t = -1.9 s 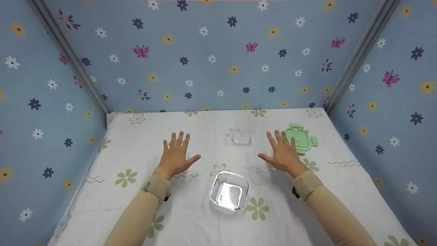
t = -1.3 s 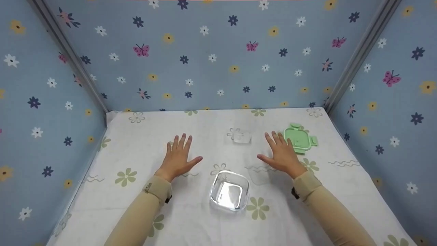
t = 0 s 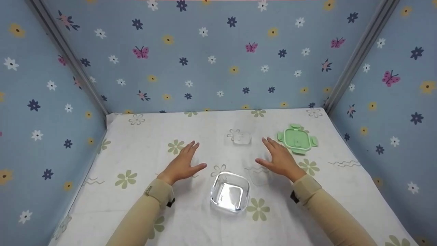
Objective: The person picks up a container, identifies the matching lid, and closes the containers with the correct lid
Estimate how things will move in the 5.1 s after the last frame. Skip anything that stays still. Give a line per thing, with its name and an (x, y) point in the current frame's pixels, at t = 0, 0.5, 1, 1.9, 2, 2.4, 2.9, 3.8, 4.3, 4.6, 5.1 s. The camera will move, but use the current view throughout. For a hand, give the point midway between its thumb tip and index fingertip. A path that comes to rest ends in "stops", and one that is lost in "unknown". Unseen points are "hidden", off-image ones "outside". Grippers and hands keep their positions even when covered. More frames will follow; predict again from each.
left hand: (198, 151) (200, 151) (200, 150) (203, 155) (204, 156) (205, 159) (207, 162) (212, 169) (214, 173) (215, 175) (216, 177)
right hand: (254, 146) (255, 148) (253, 149) (250, 155) (250, 156) (248, 159) (246, 163) (242, 171) (241, 175) (241, 177) (240, 179)

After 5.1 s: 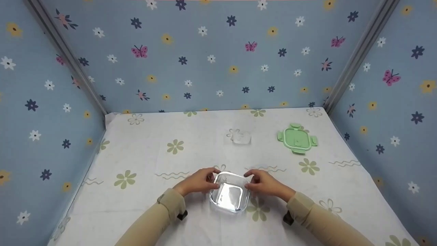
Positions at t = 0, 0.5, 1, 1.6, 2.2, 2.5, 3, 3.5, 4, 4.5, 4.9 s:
right hand: (240, 179) (239, 180) (239, 179) (239, 178) (237, 169) (236, 167) (235, 168) (236, 168) (235, 168) (236, 168) (243, 162)

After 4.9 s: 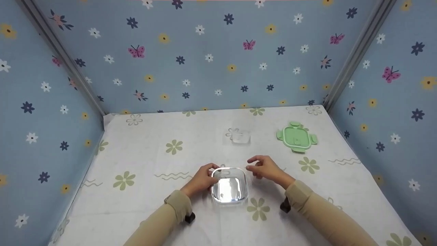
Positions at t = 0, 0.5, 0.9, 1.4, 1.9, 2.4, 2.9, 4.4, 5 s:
right hand: (242, 162) (254, 153) (261, 148) (271, 142) (281, 138) (288, 134) (292, 134) (295, 147) (295, 146)

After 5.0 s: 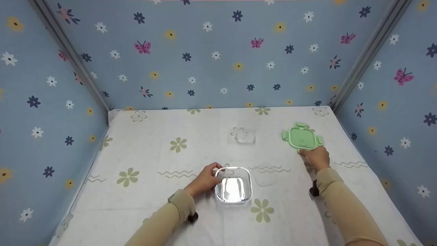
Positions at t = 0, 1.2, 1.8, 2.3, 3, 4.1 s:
green lid with locking tabs: (302, 138) (298, 143) (296, 148) stops

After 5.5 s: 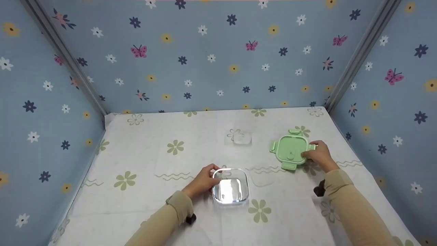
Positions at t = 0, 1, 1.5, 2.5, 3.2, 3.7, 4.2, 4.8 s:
green lid with locking tabs: (292, 149) (293, 149) (293, 147) (283, 139) (272, 141) (263, 143) (253, 146) (245, 150)
left hand: (215, 174) (215, 174) (217, 173) (207, 158) (208, 152) (211, 149) (219, 147) (227, 148)
right hand: (301, 145) (301, 146) (302, 144) (292, 138) (280, 139) (271, 140) (262, 143) (256, 147)

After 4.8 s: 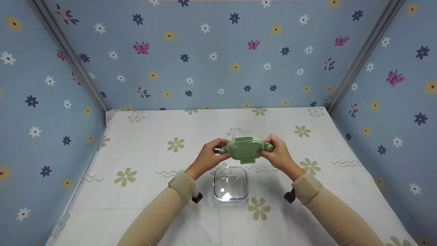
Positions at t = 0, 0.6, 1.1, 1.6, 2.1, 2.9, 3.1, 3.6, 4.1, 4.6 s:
green lid with locking tabs: (246, 148) (242, 150) (239, 155) (239, 157) (238, 160) (238, 160) (238, 161) (239, 161) (239, 161) (239, 165)
left hand: (227, 146) (223, 150) (220, 152) (218, 158) (217, 161) (216, 161) (216, 161) (219, 158) (214, 155) (215, 153)
right hand: (256, 146) (253, 149) (249, 154) (249, 156) (246, 157) (248, 147) (246, 149) (246, 149) (248, 148) (246, 151)

